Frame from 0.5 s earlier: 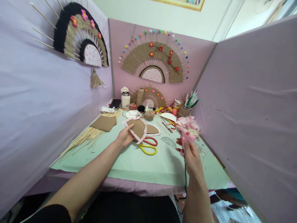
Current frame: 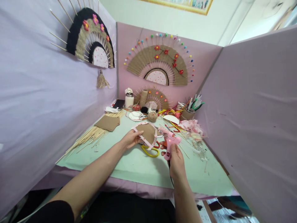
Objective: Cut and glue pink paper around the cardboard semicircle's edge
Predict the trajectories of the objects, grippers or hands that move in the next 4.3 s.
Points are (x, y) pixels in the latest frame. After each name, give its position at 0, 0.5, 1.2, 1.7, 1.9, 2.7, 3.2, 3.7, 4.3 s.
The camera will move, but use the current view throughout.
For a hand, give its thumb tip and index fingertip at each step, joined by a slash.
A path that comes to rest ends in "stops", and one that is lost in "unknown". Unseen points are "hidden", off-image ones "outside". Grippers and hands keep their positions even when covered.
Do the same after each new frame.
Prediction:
pink hot glue gun: (171, 141) (165, 140) (166, 142) (166, 142) (166, 142) (167, 142) (168, 143) stops
left hand: (144, 131)/(145, 127) (147, 134)/(148, 130) (147, 134)/(149, 132) stops

